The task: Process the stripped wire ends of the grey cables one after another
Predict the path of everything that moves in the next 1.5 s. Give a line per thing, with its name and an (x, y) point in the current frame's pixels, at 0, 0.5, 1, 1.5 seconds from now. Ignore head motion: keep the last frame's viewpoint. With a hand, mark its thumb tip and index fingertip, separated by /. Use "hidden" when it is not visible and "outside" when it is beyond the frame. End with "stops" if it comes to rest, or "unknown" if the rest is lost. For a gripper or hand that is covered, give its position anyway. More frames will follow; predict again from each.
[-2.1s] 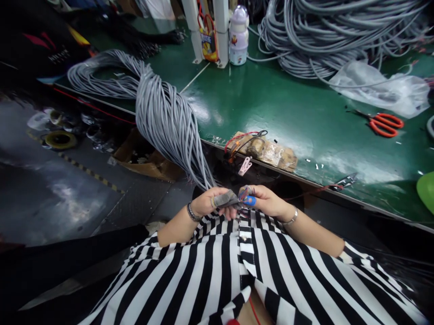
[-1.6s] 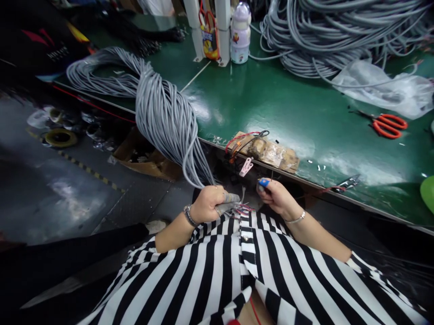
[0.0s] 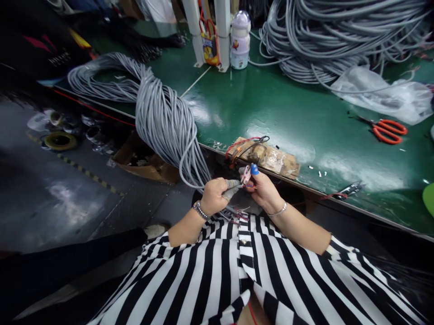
left hand: (238, 190)/(239, 184) (233, 201)/(237, 194) (227, 205)/(233, 198) (205, 205)/(209, 198)
right hand: (254, 164)/(246, 178) (259, 166)/(248, 178) (284, 174)/(265, 184) (323, 158)/(328, 148)

